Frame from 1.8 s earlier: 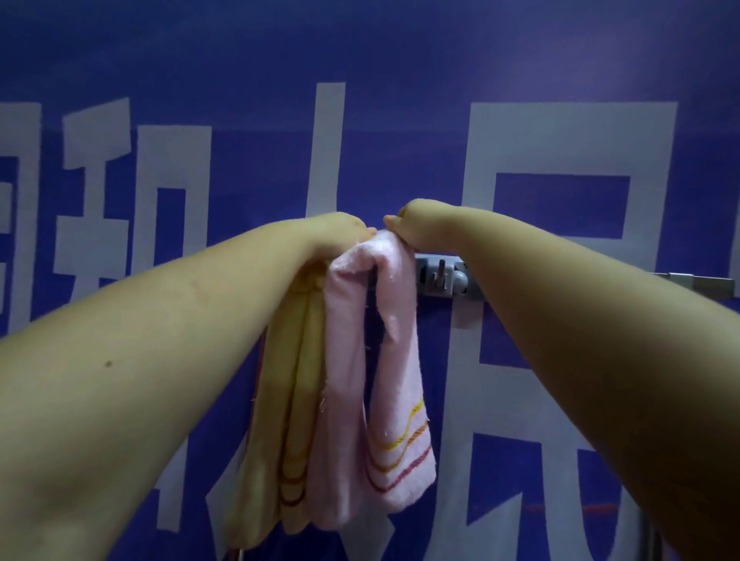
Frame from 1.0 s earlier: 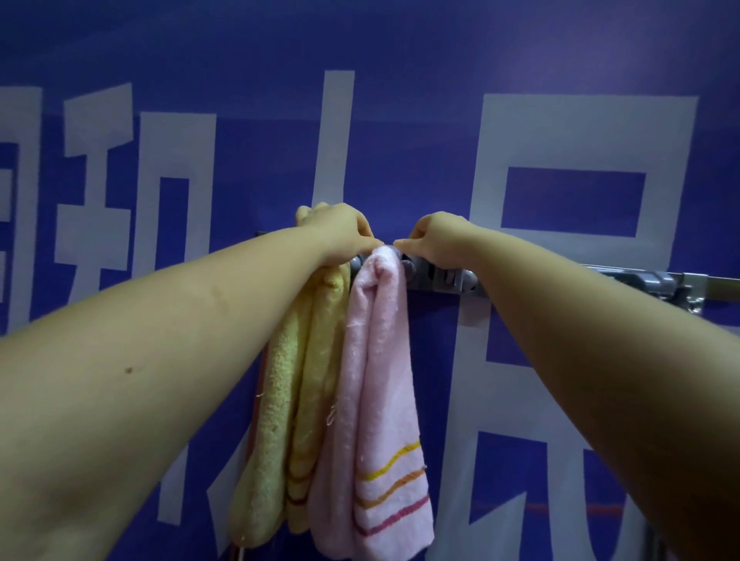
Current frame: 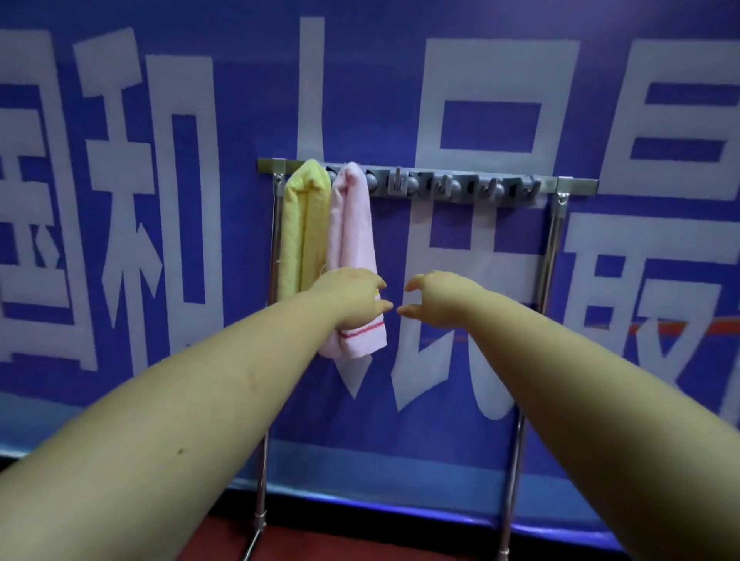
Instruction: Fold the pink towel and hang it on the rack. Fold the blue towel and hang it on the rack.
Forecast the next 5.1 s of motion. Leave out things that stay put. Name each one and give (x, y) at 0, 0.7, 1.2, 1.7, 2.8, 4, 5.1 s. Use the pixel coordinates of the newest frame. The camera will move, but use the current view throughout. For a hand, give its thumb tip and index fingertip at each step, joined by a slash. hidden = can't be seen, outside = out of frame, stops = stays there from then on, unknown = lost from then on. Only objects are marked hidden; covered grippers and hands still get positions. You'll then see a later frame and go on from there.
left hand: (392, 299)/(385, 280) (378, 510)/(371, 486) outside outside (354, 526)/(361, 537) (368, 495)/(383, 537) (306, 475)/(306, 484)
right hand: (398, 308)/(406, 283) (399, 520)/(404, 493) outside outside (419, 513)/(428, 521) (380, 528)/(385, 546) (411, 520)/(426, 538)

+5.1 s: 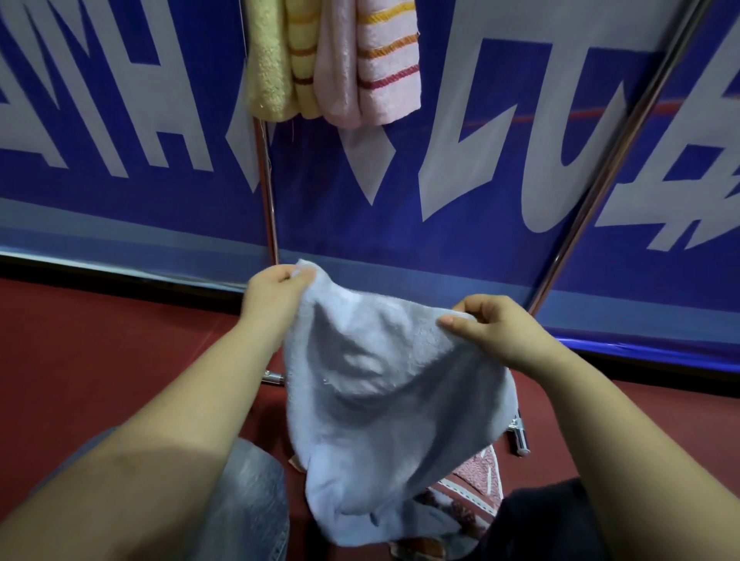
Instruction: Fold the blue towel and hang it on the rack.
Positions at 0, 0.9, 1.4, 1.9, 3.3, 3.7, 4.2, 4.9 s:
light blue towel: (387, 405) (374, 417) (374, 423) (365, 425) (373, 391) (441, 193) (431, 192) (378, 413)
left hand: (312, 269)/(313, 278) (348, 302)/(345, 306) (362, 304)/(361, 302) (385, 299)/(387, 292) (306, 185)/(324, 184) outside outside (327, 266)/(334, 273)
right hand: (438, 316)/(455, 333) (438, 322)/(458, 334) (417, 311)/(420, 317) (385, 321)/(374, 298) (463, 230)/(476, 249) outside outside (448, 283)/(454, 288)

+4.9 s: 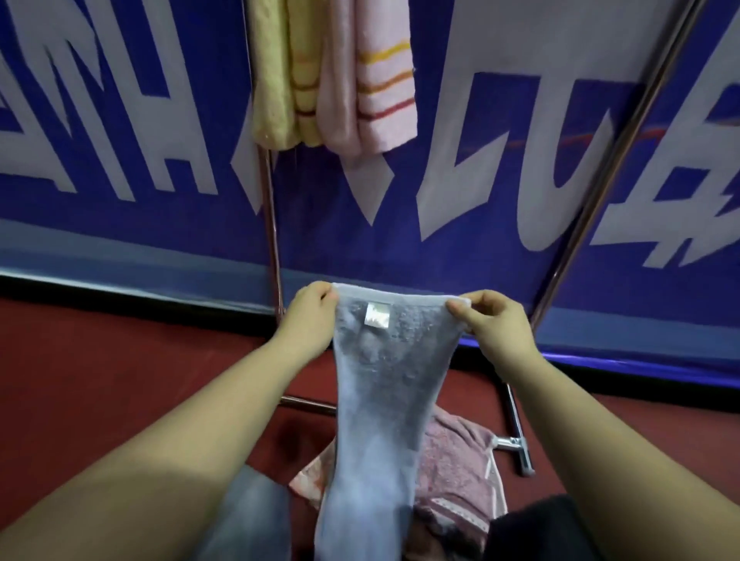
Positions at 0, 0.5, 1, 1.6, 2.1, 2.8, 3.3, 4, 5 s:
light blue towel: (379, 434) (374, 426) (369, 428) (381, 423) (415, 305) (416, 298) (414, 377) (375, 447) (384, 426)
left hand: (329, 288)/(335, 294) (358, 309)/(368, 318) (382, 310)/(387, 308) (377, 279)/(390, 280) outside/(399, 4) outside (396, 330)/(406, 335) (405, 348)/(412, 356) (406, 360)/(407, 378)
right hand: (447, 303)/(453, 308) (406, 306)/(414, 312) (391, 325)/(375, 305) (401, 307)/(397, 304) outside outside (459, 155)/(448, 172) (422, 317)/(400, 335) (403, 331)/(385, 367)

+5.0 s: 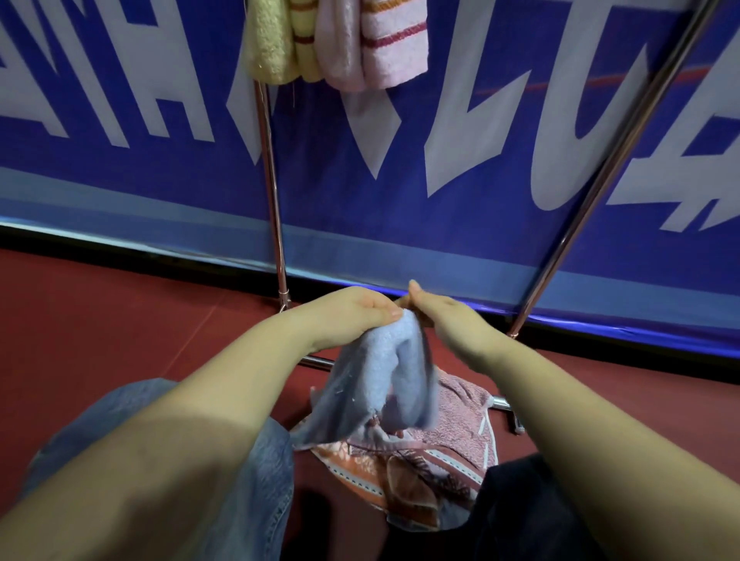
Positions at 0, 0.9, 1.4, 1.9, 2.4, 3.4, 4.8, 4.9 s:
light blue towel: (379, 376) (386, 384) (392, 341) (404, 268) (438, 171) outside outside outside
left hand: (404, 312)/(404, 329) (396, 303)/(391, 322) (393, 277)/(396, 296) (432, 136)/(425, 164) outside outside outside (469, 47)/(459, 22)
right hand: (402, 282)/(382, 319) (404, 310)/(388, 326) (410, 278)/(417, 306) (475, 109)/(454, 154) outside outside outside (468, 80)/(480, 47)

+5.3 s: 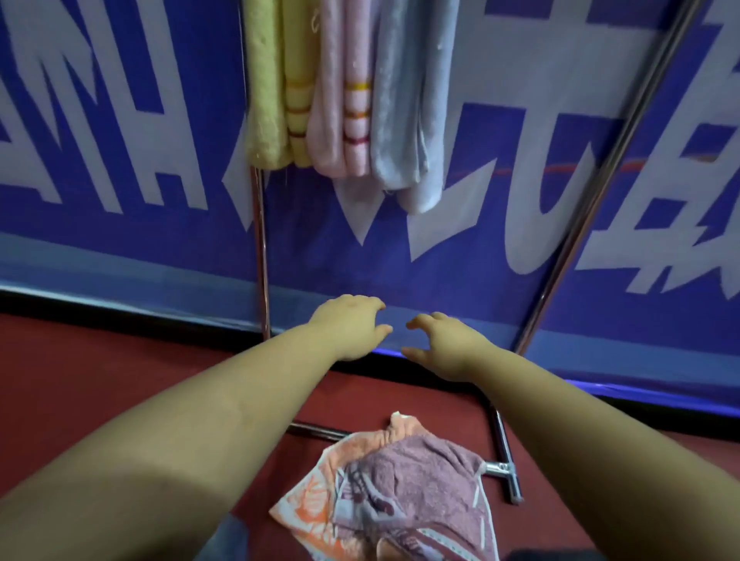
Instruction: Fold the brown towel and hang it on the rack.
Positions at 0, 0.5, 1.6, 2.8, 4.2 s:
brown leaf-patterned towel: (419, 492) (419, 492) (412, 475) (392, 473) (382, 475)
left hand: (391, 322)/(383, 297) (369, 404)/(362, 392) (362, 428)/(358, 424) (344, 359)/(341, 360) (372, 361)/(369, 364)
right hand: (401, 348)/(409, 321) (390, 421)/(395, 405) (400, 413)/(415, 417) (404, 380)/(425, 375) (415, 352)/(420, 346)

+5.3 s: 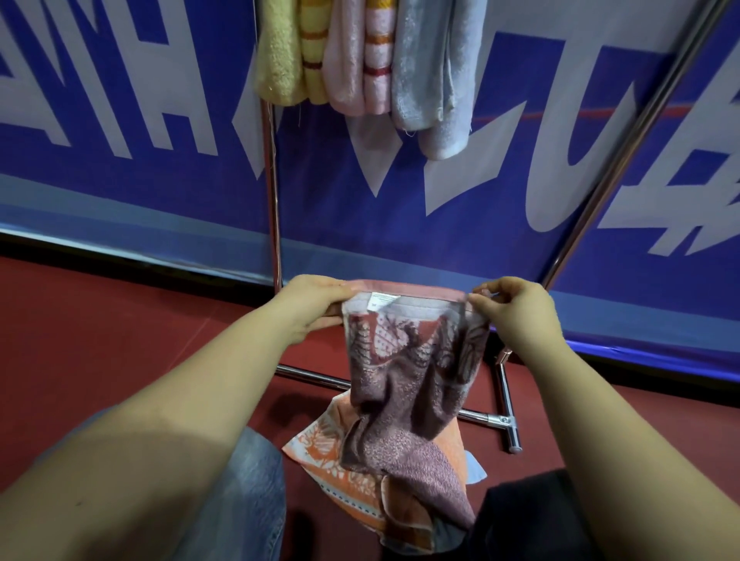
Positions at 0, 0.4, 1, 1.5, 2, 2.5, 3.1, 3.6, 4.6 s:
brown leaf-patterned towel: (405, 405) (397, 416) (391, 410) (392, 407) (387, 408) (400, 377) (421, 111) (450, 237) (387, 355)
left hand: (356, 292)/(361, 289) (397, 294)/(399, 290) (396, 281)/(394, 276) (389, 278)/(397, 280) (389, 275)/(392, 276) (343, 220)/(350, 216) outside outside (341, 151)/(350, 170)
right hand: (468, 295)/(474, 297) (414, 291)/(421, 299) (391, 285)/(376, 276) (418, 294)/(409, 278) (417, 338)/(439, 334) (454, 259)/(464, 266) outside outside (489, 164)/(486, 174)

